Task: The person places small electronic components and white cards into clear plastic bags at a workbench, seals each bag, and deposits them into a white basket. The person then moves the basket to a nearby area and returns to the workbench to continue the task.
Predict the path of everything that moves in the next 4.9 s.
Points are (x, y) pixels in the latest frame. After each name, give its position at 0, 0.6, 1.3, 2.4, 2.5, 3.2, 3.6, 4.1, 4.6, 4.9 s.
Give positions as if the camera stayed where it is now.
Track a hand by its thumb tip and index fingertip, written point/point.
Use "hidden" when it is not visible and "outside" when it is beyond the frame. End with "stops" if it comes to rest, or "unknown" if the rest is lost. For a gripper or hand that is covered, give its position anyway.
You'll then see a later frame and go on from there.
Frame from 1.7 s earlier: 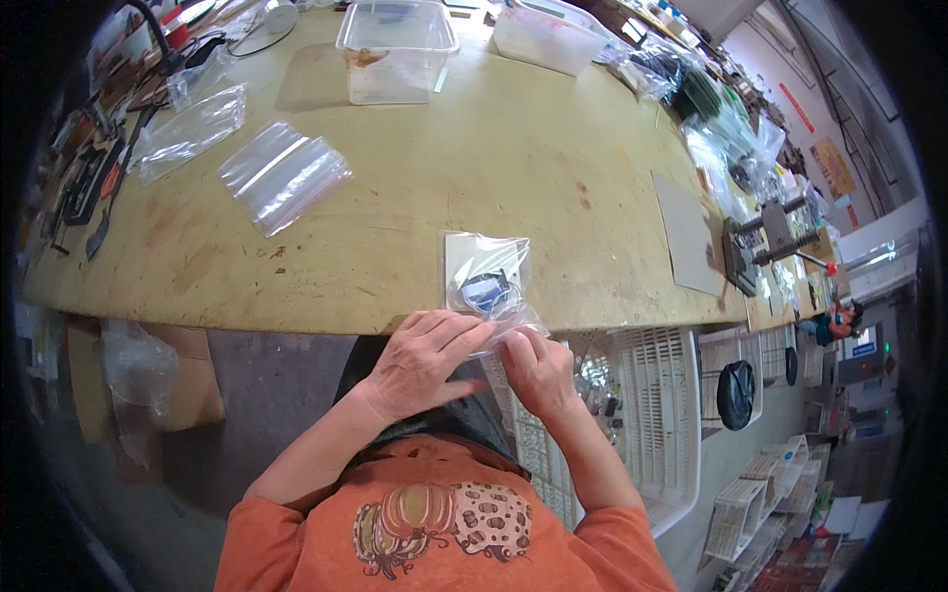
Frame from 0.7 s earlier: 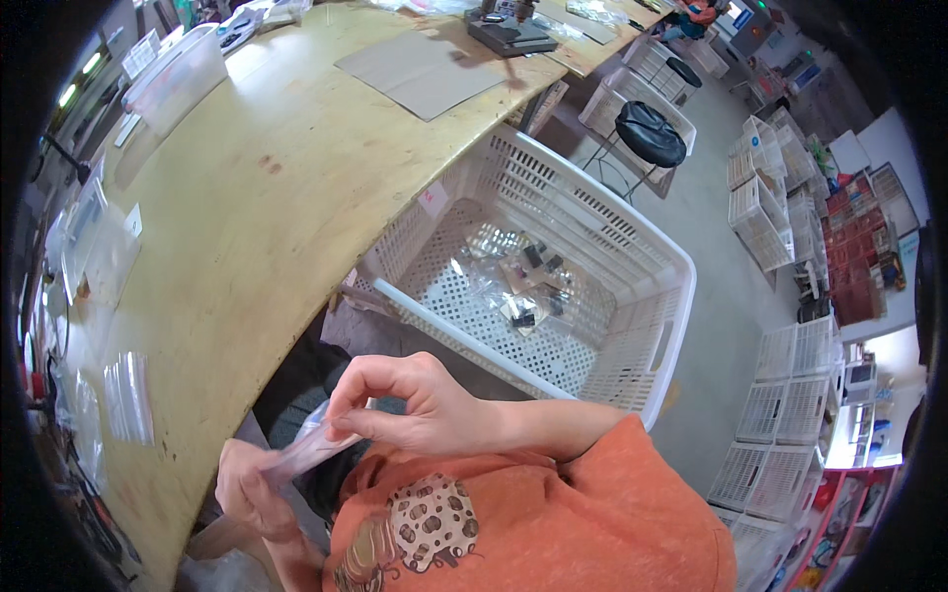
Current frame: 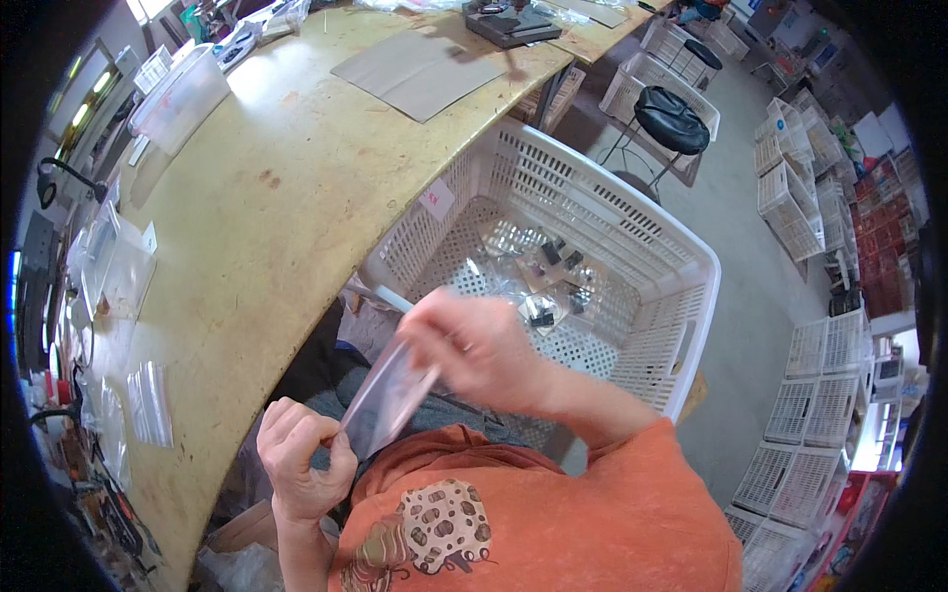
clear bag with blue component and card: (385, 397) (456, 263) (456, 263) hidden hidden hidden hidden hidden hidden hidden
clear bag with card and black component: (541, 315) (541, 315) (541, 315) (526, 321) (530, 322) (524, 354) stops
clear bag with card and black component: hidden hidden hidden (558, 278) (558, 278) (571, 287) (590, 369) (580, 377) stops
clear bag with card and black component: hidden hidden hidden (529, 278) (529, 278) (529, 278) (529, 278) (529, 278) (544, 280) (577, 288)
left hand: (333, 432)/(332, 437) (308, 332)/(298, 266) stops
right hand: (411, 330)/(413, 334) (506, 261)/(517, 239) (531, 277)/(543, 251) (519, 332)/(528, 314) (528, 340)/(540, 315) (569, 323)/(576, 295) (593, 372)/(596, 359) (593, 359)/(594, 341) (540, 306)/(538, 291) (564, 298)/(564, 281)

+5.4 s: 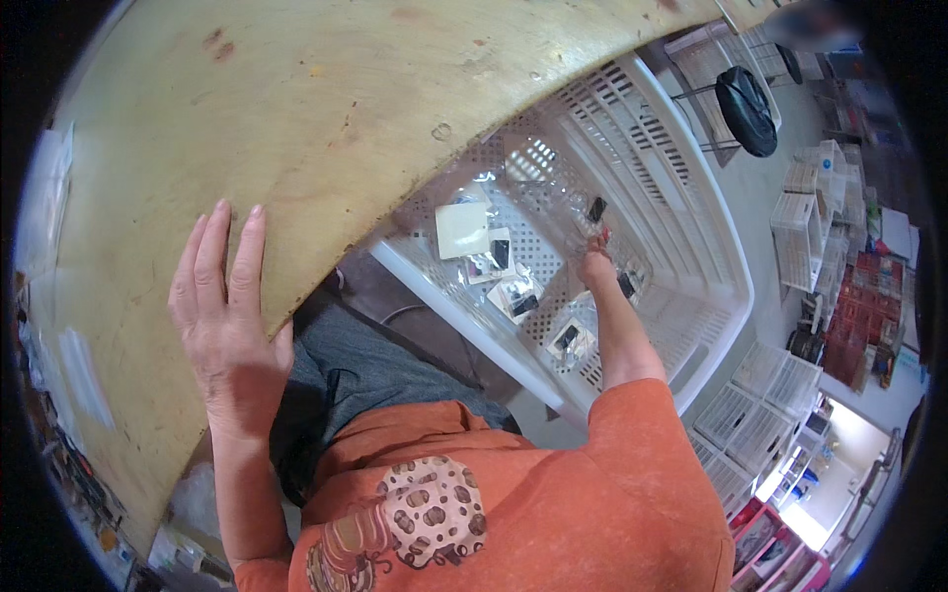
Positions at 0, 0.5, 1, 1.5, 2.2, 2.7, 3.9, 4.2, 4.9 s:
stack of small zip bags: (84, 377) (84, 377) (84, 377) (84, 377) (70, 359) (78, 387) (125, 507) (166, 539) outside
large clear zip bag: hidden hidden (53, 381) (53, 381) (53, 381) (53, 381) (73, 365) (68, 366) outside
clear bag with black and red parts: (595, 213) (609, 233) (609, 233) hidden hidden hidden hidden hidden hidden
left hand: (255, 305)/(255, 208) (255, 290)/(254, 193) (288, 288)/(275, 215) (208, 435)/(166, 422) (105, 379)/(96, 370) (110, 403)/(81, 401) (89, 319)/(84, 321) (96, 336)/(92, 334) outside
right hand: (584, 260)/(591, 240) (550, 333)/(542, 309) (552, 308)/(545, 289) (335, 300)/(297, 262) (343, 197)/(322, 138) (264, 226)/(227, 190) (140, 510)/(153, 509) (179, 545)/(187, 530) outside

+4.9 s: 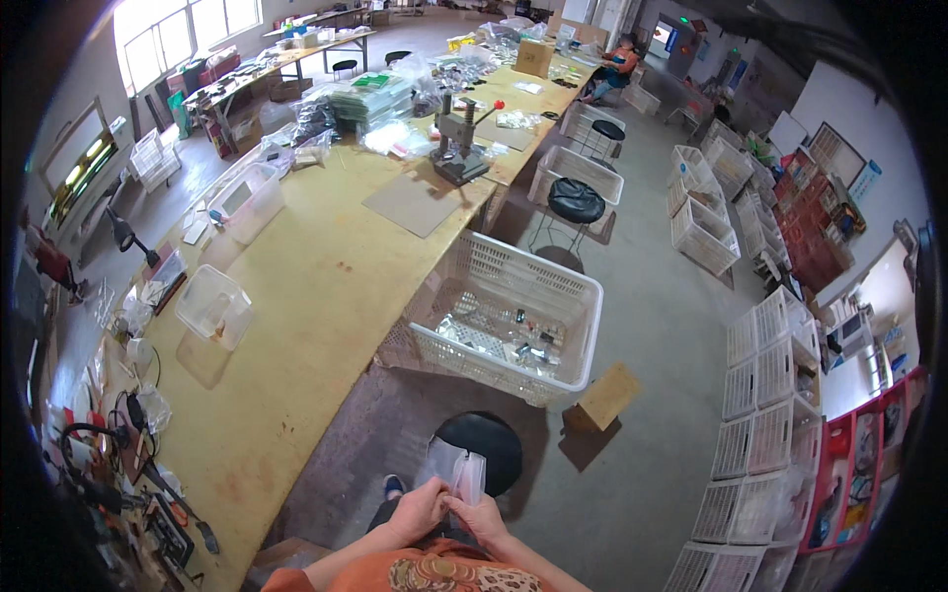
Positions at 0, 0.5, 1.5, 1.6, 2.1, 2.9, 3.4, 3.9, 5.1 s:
stack of small zip bags: (462, 474) (485, 478) (459, 486) (468, 494) (567, 511) (686, 449) (714, 428) (739, 380) (710, 241)
large clear zip bag: (444, 471) (458, 493) (454, 483) (437, 484) (549, 497) (687, 442) (717, 424) (742, 378) (712, 240)
left hand: (444, 495)/(440, 488) (451, 492)/(446, 479) (448, 476)/(453, 474) (457, 479)/(461, 476) (585, 525)/(586, 518) (686, 438)/(681, 435) (719, 420)/(716, 414) (734, 374)/(730, 370) (705, 244)/(701, 248)
right hand: (446, 493)/(448, 494) (463, 493)/(462, 493) (452, 509)/(455, 482) (467, 518)/(469, 494) (580, 524)/(571, 523) (682, 473)/(681, 463) (714, 435)/(713, 430) (746, 385)/(746, 385) (716, 225)/(715, 222)

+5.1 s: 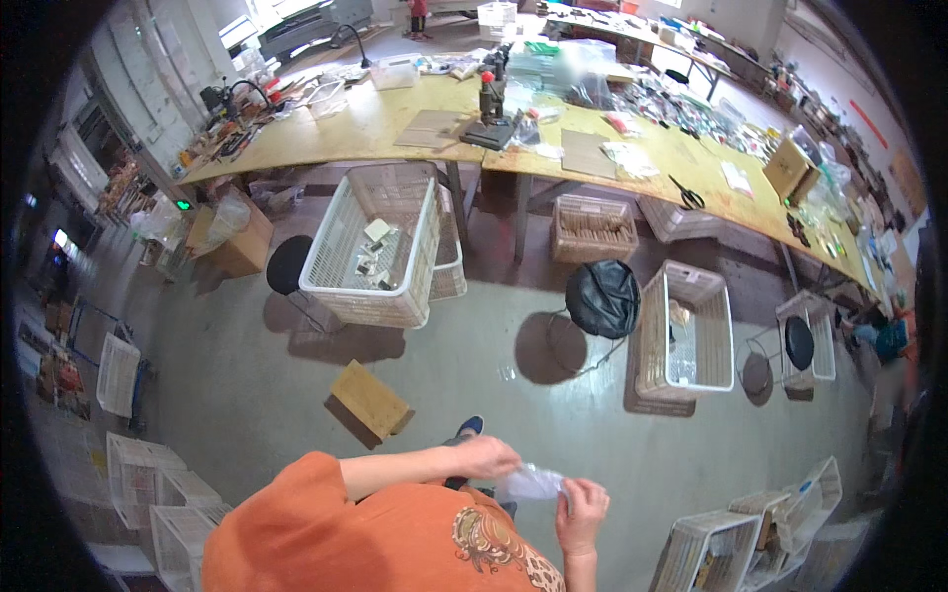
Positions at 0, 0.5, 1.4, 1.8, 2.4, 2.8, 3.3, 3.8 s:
white plastic basket with label: (375, 246) (375, 246) (372, 260) (367, 278) (401, 267) (437, 280) (634, 302) (742, 357)
stack of small zip bags: (530, 484) (425, 175) (438, 121) stops
large clear zip bag: (527, 484) (424, 167) (441, 121) stops
clear bag showing plain white card: (376, 229) (376, 234) (374, 241) (362, 256) (358, 278) (377, 292) (556, 268) (707, 311)
left hand: (511, 464)/(509, 460) (398, 146)/(401, 150) (323, 279)/(309, 263) (310, 289)/(303, 289) (360, 296)/(365, 297) (398, 336)/(401, 330) (575, 390)/(578, 368) (699, 355)/(700, 338)
right hand: (566, 492)/(568, 486) (543, 421)/(544, 418) (450, 305)/(451, 305) (435, 310)/(438, 310) (469, 354)/(471, 353) (548, 461)/(556, 458) (675, 418)/(680, 416) (707, 458)/(710, 458)

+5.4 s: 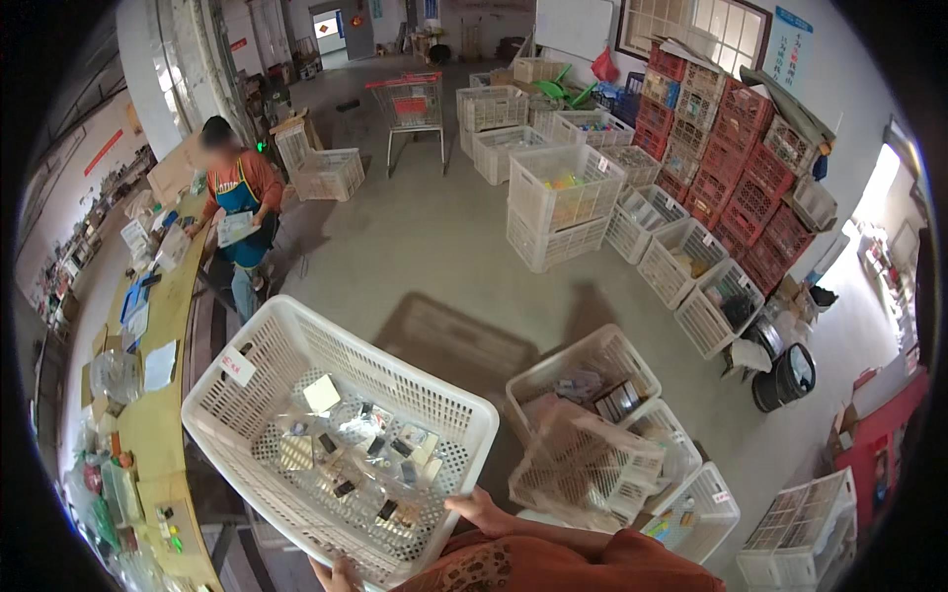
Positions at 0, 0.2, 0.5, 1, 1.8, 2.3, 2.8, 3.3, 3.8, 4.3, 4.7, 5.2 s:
white plastic basket with label: (344, 441) (325, 355) (344, 276) (384, 204) (394, 147) (428, 139) (532, 129) (546, 139) (546, 141) (549, 153) (546, 172) hidden
clear bag showing plain white card: (321, 394) (307, 309) (334, 239) (388, 182) (406, 127) (446, 116) (532, 108) (546, 122) (549, 125) (557, 138) hidden hidden
left hand: (346, 554)/(323, 541) (310, 468)/(290, 457) (302, 360)/(289, 348) (334, 243)/(327, 237) (344, 171)/(342, 167) (359, 155)/(361, 146) (462, 129)/(472, 128) (497, 130)/(509, 129) (495, 133)/(506, 133) (493, 128)/(501, 124) (518, 199)/(539, 197) (513, 305)/(513, 302)
right hand: (444, 497)/(451, 488) (408, 419)/(415, 415) (400, 336)/(410, 341) (417, 259)/(422, 262) (411, 179)/(418, 182) (440, 196)/(440, 198) (509, 164)/(515, 175) (528, 172)/(530, 183) (520, 168)/(522, 177) (504, 164)/(513, 178) (488, 250)/(490, 256) (480, 347)/(485, 350)

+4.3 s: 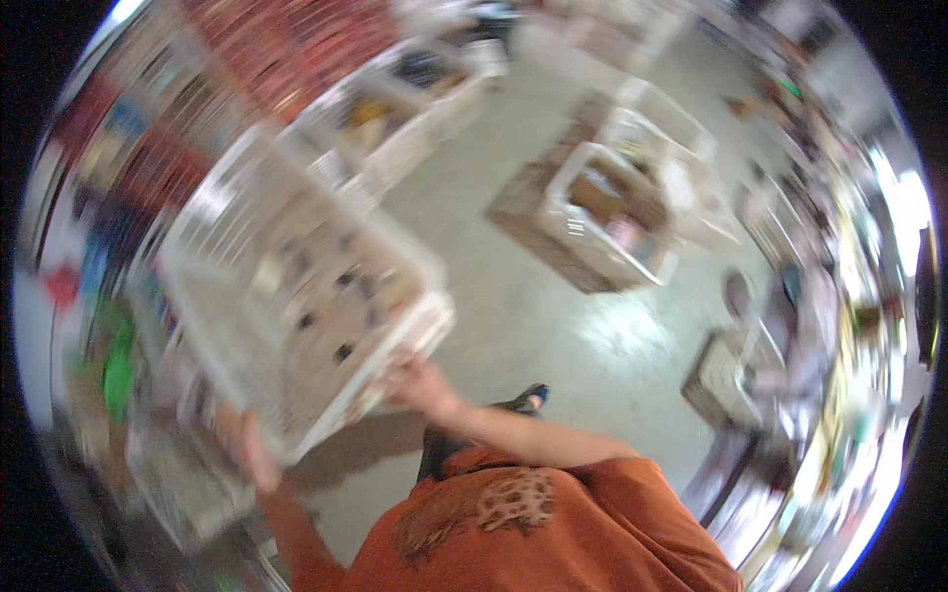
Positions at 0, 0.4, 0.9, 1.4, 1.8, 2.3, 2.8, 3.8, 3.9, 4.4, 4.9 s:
white plastic basket with label: (304, 289) (409, 284) hidden hidden hidden hidden hidden hidden hidden hidden hidden
left hand: (248, 412)/(232, 398) (455, 333)/(458, 294) (524, 319)/(518, 320) (653, 210)/(654, 211) (683, 250)/(680, 251) (725, 237)/(721, 239) (760, 197)/(758, 198) (773, 209)/(770, 212) (774, 203)/(771, 207) (762, 170)/(759, 173) (769, 167)/(766, 169)
right hand: (387, 376)/(393, 354) (575, 358)/(565, 354) (671, 329)/(662, 325) (691, 382)/(686, 388) (703, 385)/(700, 388) (782, 318)/(776, 321) (773, 305)/(768, 308) (778, 306)/(776, 303) (779, 289)/(777, 286) (796, 258)/(796, 256) (785, 253)/(783, 253)

